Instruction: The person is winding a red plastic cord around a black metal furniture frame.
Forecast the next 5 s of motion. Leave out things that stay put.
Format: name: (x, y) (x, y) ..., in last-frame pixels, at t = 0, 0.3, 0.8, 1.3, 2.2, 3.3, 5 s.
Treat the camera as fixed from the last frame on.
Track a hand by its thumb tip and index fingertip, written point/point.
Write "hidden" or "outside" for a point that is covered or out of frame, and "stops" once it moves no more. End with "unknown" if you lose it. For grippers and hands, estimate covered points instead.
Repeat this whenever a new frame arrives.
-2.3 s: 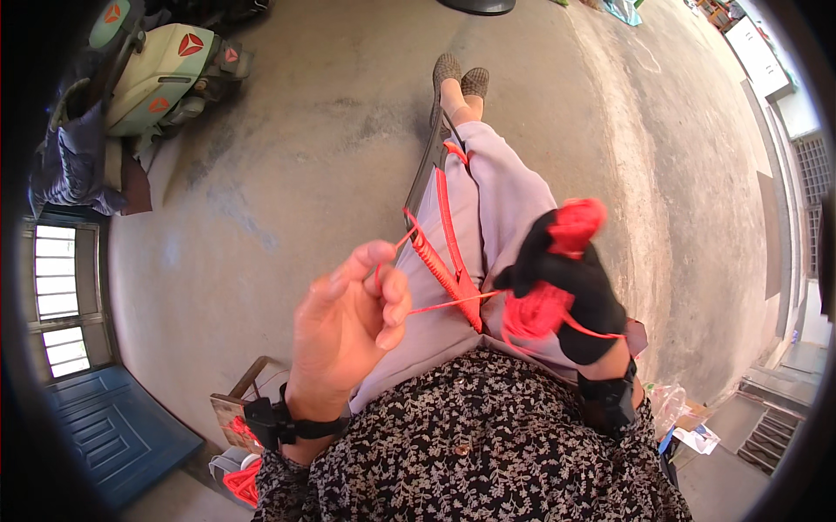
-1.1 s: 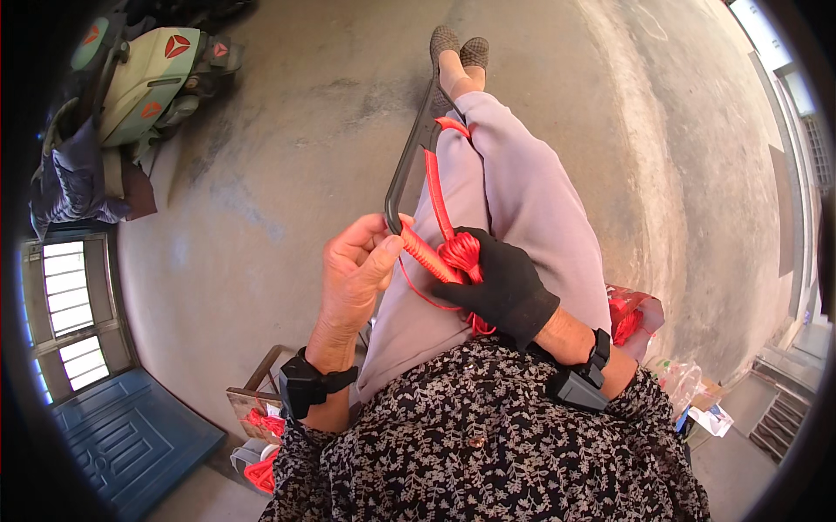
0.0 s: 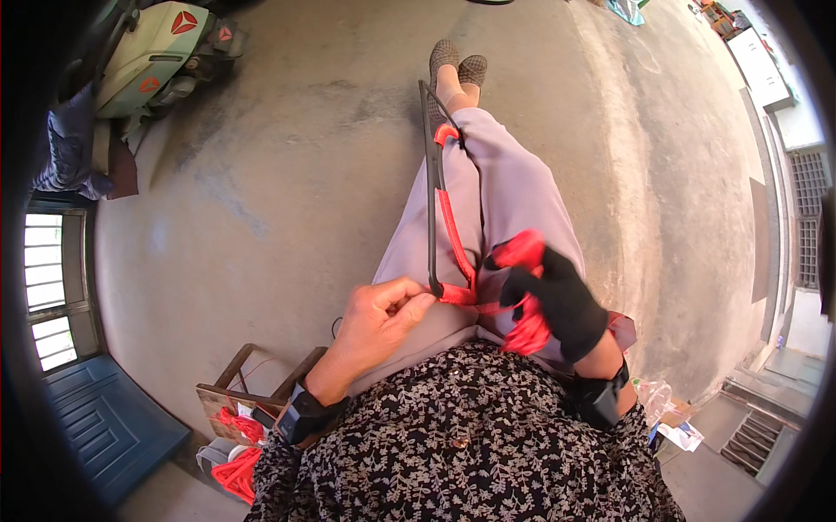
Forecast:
red plastic cord bundle: (525, 287) (632, 251) (611, 257) (566, 236) (428, 250) (109, 400) (365, 229)
left hand: (428, 301)/(429, 299) (426, 317)/(428, 329) (441, 289)/(423, 309) (426, 294)/(430, 317) (420, 253)/(428, 245) (60, 380)/(70, 384) (360, 248)/(366, 220)
right hand: (517, 268)/(506, 249) (660, 206)/(633, 192) (632, 207)/(594, 204) (581, 219)/(569, 194) (458, 288)/(459, 243) (457, 383)/(449, 366) (485, 263)/(487, 234)

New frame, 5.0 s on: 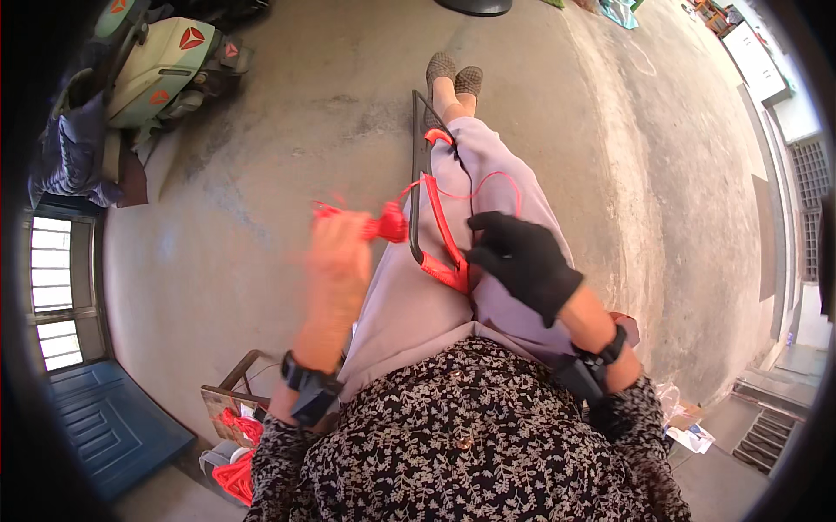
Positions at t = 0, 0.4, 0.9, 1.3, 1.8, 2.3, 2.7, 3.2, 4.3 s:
red plastic cord bundle: (363, 224) (549, 239) (505, 273) (447, 267) (465, 258) (466, 224) (409, 234) (163, 319) (353, 235)
left hand: (358, 243)/(363, 215) (414, 267)/(427, 228) (322, 318)/(340, 317) (380, 260)/(373, 234) (394, 296)/(403, 312) (418, 242)/(417, 208) (385, 241)/(390, 226) (98, 287)/(120, 261) (370, 236)/(359, 213)
right hand: (478, 253)/(479, 226) (532, 254)/(501, 228) (488, 284)/(492, 257) (440, 285)/(444, 261) (446, 274)/(458, 251) (480, 237)/(476, 214) (444, 250)/(449, 197) (431, 279)/(416, 273) (597, 241)/(590, 223)

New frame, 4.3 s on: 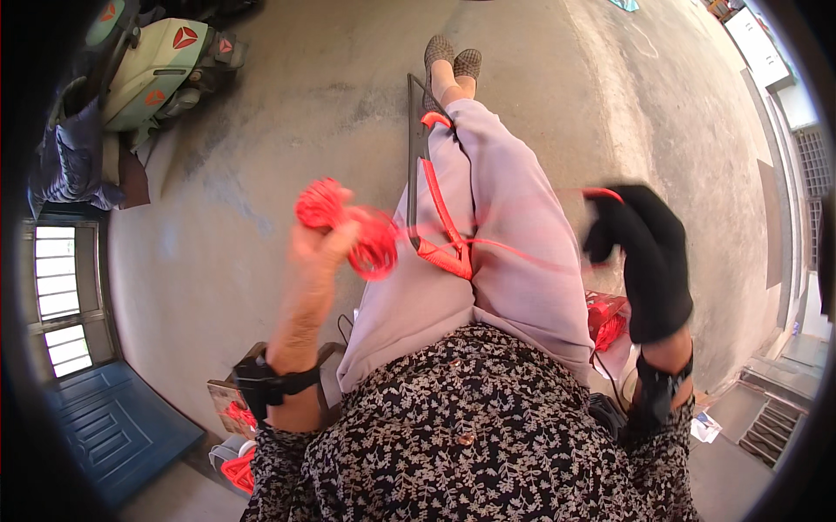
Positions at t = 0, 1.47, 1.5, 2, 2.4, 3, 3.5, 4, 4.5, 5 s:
red plastic cord bundle: (347, 228) (667, 315) (656, 306) (434, 261) (484, 243) (403, 222) (144, 344) (406, 257) (309, 200) (497, 210)
left hand: (364, 229)/(352, 207) (351, 221)/(406, 223) (356, 245)/(405, 250) (371, 358)/(379, 358) (336, 320)/(368, 266) (373, 224)/(387, 207) (87, 302)/(111, 294) (437, 258)/(423, 238) (323, 218)/(312, 193) (393, 236)/(387, 195)
right hand: (599, 230)/(591, 211) (672, 310)/(656, 275) (661, 290)/(646, 261) (433, 279)/(448, 257) (478, 251)/(484, 213) (450, 238)/(454, 179) (399, 260)/(394, 252) (524, 332)/(501, 340) (498, 204)/(498, 178) (527, 210)/(504, 188)

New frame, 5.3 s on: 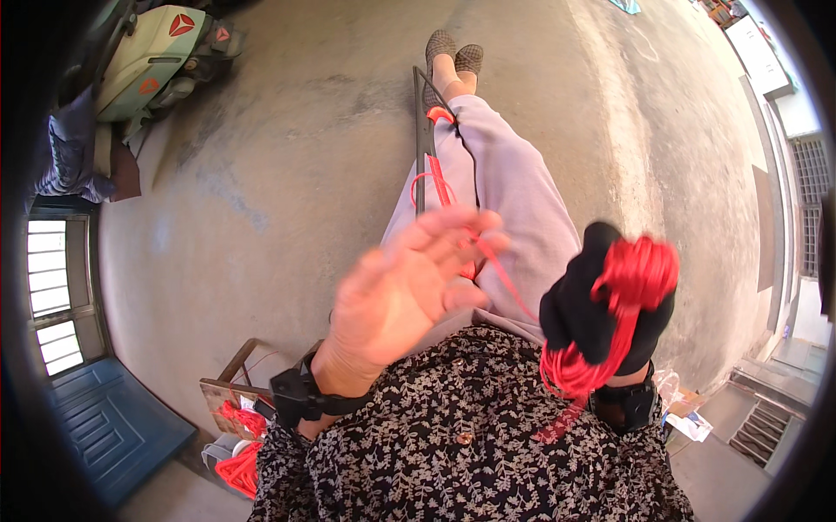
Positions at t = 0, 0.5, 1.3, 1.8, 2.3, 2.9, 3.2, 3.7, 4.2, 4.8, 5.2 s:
red plastic cord bundle: (620, 307) (443, 265) (433, 229) (310, 249) (366, 257) (317, 208) (427, 237) (574, 210) (465, 256) (443, 269) (431, 279)
black metal furniture frame: (430, 171) (420, 176) (432, 172) (432, 172) (432, 172) (432, 172) (432, 172) (432, 172) (428, 174) (418, 174) (410, 177)
left hand: (398, 238)/(459, 216) (358, 341)/(373, 345) (423, 247)/(419, 222) (230, 244)/(270, 202) (388, 260)/(383, 234) (337, 227)/(320, 200) (403, 248)/(404, 225) (412, 258)/(425, 230) (367, 279)/(389, 280) (391, 244)/(404, 242) (394, 260)/(400, 251)
right hand: (664, 254)/(590, 229) (442, 286)/(448, 250) (452, 245)/(444, 198) (429, 233)/(437, 166) (522, 290)/(502, 308) (489, 219)/(477, 202) (458, 242)/(445, 209) (616, 181)/(569, 163) (447, 275)/(454, 244) (446, 279)/(451, 270) (446, 277)/(448, 275)

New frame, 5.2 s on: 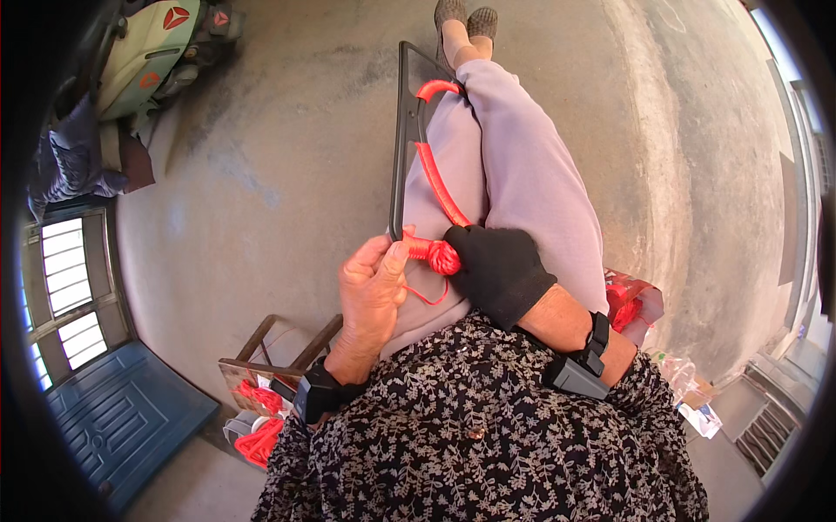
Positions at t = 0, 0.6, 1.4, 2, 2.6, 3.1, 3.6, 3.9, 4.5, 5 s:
red plastic cord bundle: (443, 258) (659, 198) (415, 207) (165, 307) (421, 236) (431, 217) (581, 200) (565, 244) (483, 221) (443, 218)
black metal furniture frame: (415, 154) (424, 152) (424, 152) (424, 152) (440, 151) (432, 150) (432, 150) (432, 150) (438, 150) (441, 149)
left hand: (402, 240)/(410, 230) (394, 274)/(407, 290) (384, 204)/(392, 183) (129, 286)/(148, 267) (450, 247)/(440, 216) (397, 229)/(398, 208) (414, 241)/(476, 211) (288, 238)/(347, 216) (325, 307)/(361, 295) (437, 229)/(443, 204)
right hand: (458, 257)/(460, 254) (682, 144)/(643, 135) (465, 222)/(468, 161) (455, 252)/(438, 268) (538, 328)/(499, 339) (468, 232)/(469, 205) (663, 173)/(607, 145) (537, 245)/(528, 218) (476, 249)/(487, 216) (469, 232)/(459, 187)

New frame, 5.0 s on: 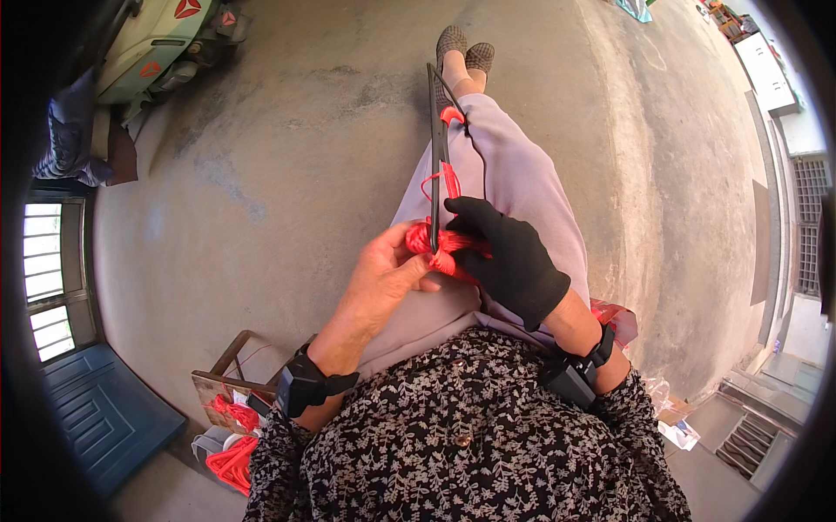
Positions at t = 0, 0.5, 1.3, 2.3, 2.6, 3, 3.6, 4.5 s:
red plastic cord bundle: (438, 240) (282, 246) (403, 255) (515, 214) (604, 308) (465, 276) (593, 228) (441, 259)
left hand: (432, 251)/(436, 227) (226, 216)/(260, 179) (443, 258)/(420, 236) (407, 248)/(396, 205) (397, 202)/(461, 187) (351, 294)/(373, 293) (383, 331)/(391, 347) (434, 279)/(434, 246)
right hand: (463, 254)/(455, 211) (458, 240)/(484, 158) (516, 301)/(492, 314) (550, 205)/(522, 184) (636, 221)/(594, 193) (442, 280)/(450, 245) (630, 173)/(601, 166) (469, 242)/(466, 199)

